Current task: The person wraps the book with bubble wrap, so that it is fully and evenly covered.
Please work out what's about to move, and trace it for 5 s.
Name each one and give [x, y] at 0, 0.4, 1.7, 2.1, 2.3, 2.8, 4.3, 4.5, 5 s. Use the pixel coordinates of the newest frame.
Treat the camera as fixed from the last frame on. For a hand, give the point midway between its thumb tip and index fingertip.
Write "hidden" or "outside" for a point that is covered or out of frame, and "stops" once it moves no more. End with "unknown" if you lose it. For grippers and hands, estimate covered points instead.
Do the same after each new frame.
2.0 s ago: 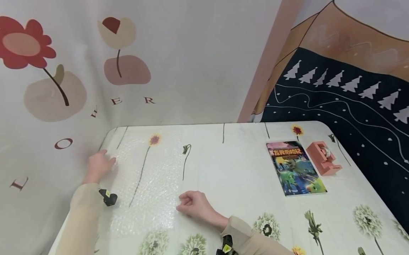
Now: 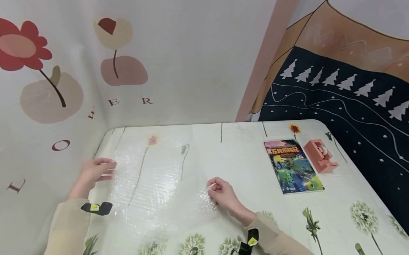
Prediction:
clear bubble wrap sheet: [160, 184] [181, 184] [220, 182] [227, 185] stops
left hand: [108, 163] [120, 173] [170, 198] [177, 201] [178, 201] [180, 199] [175, 187] [174, 187] [174, 182]
right hand: [203, 190] [225, 182] [272, 167] [275, 168] [274, 169] [275, 171] [274, 179] [274, 179] [279, 177]

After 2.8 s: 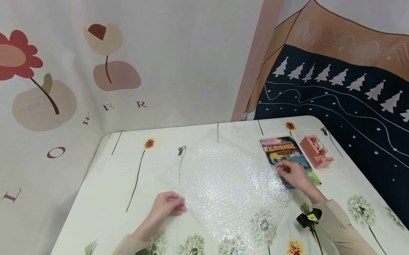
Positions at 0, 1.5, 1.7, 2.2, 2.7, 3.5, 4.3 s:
left hand: [178, 201] [173, 189] [172, 189] [171, 184] [189, 175] [227, 166] [263, 163]
right hand: [272, 169] [271, 176] [271, 176] [276, 174] [284, 169] [299, 167] [312, 171]

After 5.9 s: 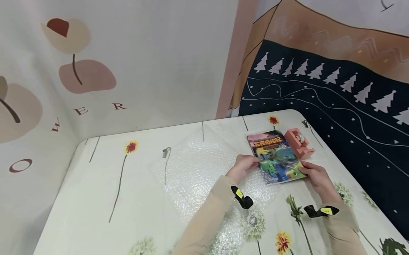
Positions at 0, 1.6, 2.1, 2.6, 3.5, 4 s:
colorful dinosaur book: [277, 157] [297, 141] [286, 142] [262, 142] [222, 150] [207, 165]
left hand: [254, 159] [269, 143] [255, 140] [233, 141] [194, 150] [179, 166]

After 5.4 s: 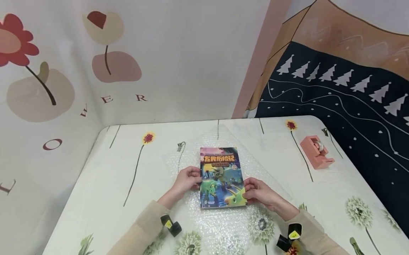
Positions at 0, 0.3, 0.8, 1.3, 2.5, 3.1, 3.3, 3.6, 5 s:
right hand: [237, 191] [237, 193] [236, 195] [238, 197] outside outside outside [225, 239] [223, 179]

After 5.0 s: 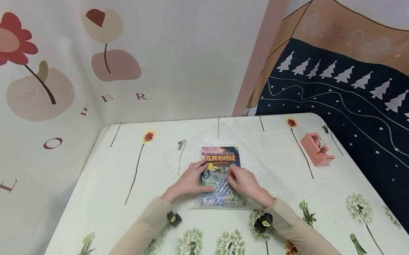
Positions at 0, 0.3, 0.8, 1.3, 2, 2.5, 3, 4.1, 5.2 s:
right hand: [223, 177] [221, 176] [222, 171] [224, 168] [224, 139] [222, 130] [222, 130] [219, 142] [218, 168]

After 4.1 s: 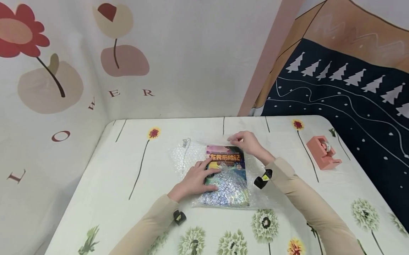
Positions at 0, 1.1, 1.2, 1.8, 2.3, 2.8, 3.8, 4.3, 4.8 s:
right hand: [225, 141] [223, 167] [223, 168] [224, 175] [225, 173] [249, 170] [287, 193] [270, 178] [246, 170]

